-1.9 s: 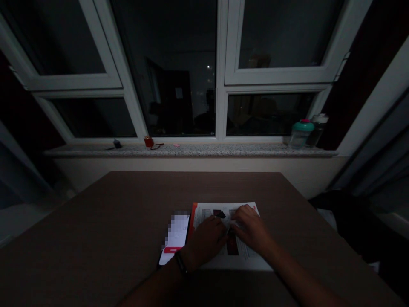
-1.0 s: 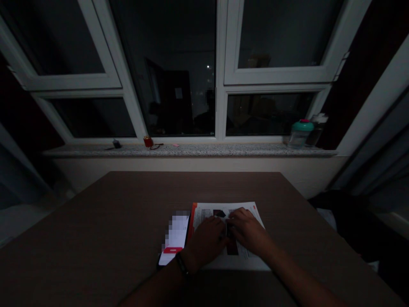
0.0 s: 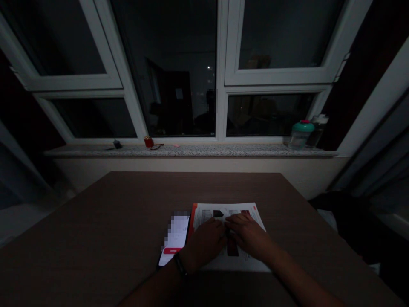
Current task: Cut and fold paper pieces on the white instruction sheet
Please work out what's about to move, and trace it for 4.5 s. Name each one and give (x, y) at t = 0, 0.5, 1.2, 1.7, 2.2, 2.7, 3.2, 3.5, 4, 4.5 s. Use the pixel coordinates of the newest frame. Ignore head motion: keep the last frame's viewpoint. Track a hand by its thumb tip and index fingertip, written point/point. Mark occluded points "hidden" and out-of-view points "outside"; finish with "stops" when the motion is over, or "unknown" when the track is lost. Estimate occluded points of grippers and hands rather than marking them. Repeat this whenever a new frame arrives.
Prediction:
right hand: (235, 235)/(222, 226) (234, 234)/(222, 225) (232, 233)/(223, 223) (233, 234)/(223, 224) (233, 238)/(223, 224) (232, 249)/(223, 223) (234, 238)/(223, 223) (233, 239)/(223, 223) (232, 242)/(223, 223) (233, 238)/(222, 223)

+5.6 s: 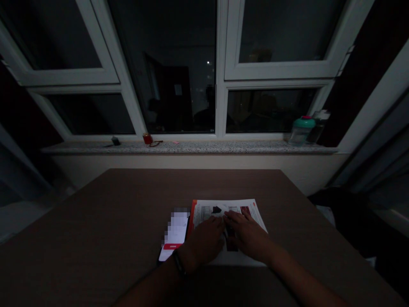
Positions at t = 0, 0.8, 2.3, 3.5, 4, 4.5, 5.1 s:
right hand: (232, 239)/(222, 219) (231, 237)/(223, 218) (230, 246)/(222, 220) (231, 234)/(220, 220) (233, 233)/(221, 217) (245, 224)/(238, 219) (233, 223)/(233, 222)

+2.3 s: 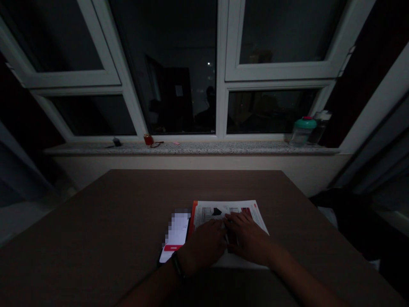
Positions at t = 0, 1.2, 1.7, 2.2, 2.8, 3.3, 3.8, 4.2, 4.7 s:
right hand: (231, 248)/(222, 221) (232, 236)/(221, 221) (234, 235)/(222, 219) (246, 226)/(239, 220) (234, 225)/(234, 223) (231, 229)/(234, 229) (233, 224)/(236, 225) (233, 224)/(237, 225) (234, 220)/(237, 222)

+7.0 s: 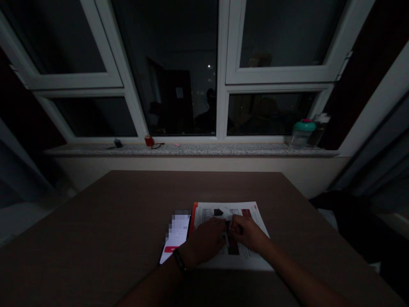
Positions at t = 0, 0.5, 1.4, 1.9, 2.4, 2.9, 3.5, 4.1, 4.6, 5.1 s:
right hand: (233, 231)/(236, 232) (232, 234)/(236, 232) (232, 240)/(236, 237) (231, 240)/(235, 237) (232, 241)/(234, 238) (234, 228)/(236, 229) (236, 227)/(237, 230) (236, 224)/(236, 226) (236, 221)/(237, 225) (235, 234)/(233, 235)

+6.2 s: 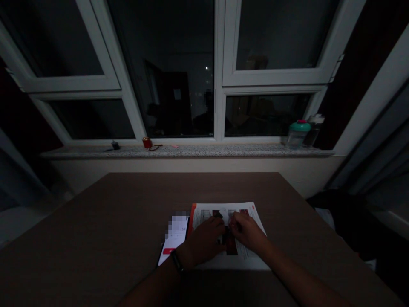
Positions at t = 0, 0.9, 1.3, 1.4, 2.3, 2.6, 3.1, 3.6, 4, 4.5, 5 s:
folded printed paper piece: (226, 223) (225, 221) (225, 221) (225, 222) (224, 224) (226, 229) stops
left hand: (226, 250)/(228, 237) (222, 241)/(229, 228) (223, 241)/(228, 231) (224, 241)/(227, 232) (218, 242)/(225, 240) (221, 243)/(225, 238) (220, 237)/(224, 225) (215, 229)/(223, 228) (214, 229)/(223, 222) (212, 227)/(216, 223) (221, 237)/(223, 225)
right hand: (235, 225)/(234, 228) (232, 230)/(234, 232) (234, 232)/(235, 232) (238, 226)/(237, 226) (235, 228)/(229, 223) (235, 237)/(228, 230) (232, 240)/(226, 226) (239, 230)/(226, 227) (237, 227)/(232, 226) (238, 229)/(229, 226) (237, 232)/(229, 228)

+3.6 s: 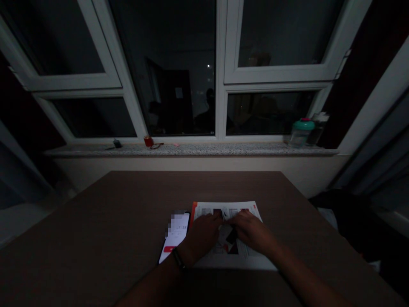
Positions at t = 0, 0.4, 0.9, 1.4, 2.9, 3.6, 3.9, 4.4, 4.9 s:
folded printed paper piece: (226, 233) (226, 231) (225, 229) (226, 230) (226, 227) (226, 229) (227, 228) (229, 224) (229, 221)
left hand: (216, 228)/(223, 226) (215, 227)/(223, 221) (213, 225)/(217, 222) (222, 235)/(224, 224) (230, 241)/(227, 228) (224, 230)/(223, 230) (224, 228)/(224, 216) (230, 246)/(231, 242) (235, 252)/(234, 241)
right hand: (240, 229)/(227, 226) (238, 226)/(233, 225) (239, 228)/(230, 225) (238, 231)/(230, 227) (231, 228)/(229, 229) (230, 233)/(229, 229) (229, 225)/(229, 226) (228, 219)/(227, 220) (236, 222)/(232, 214)

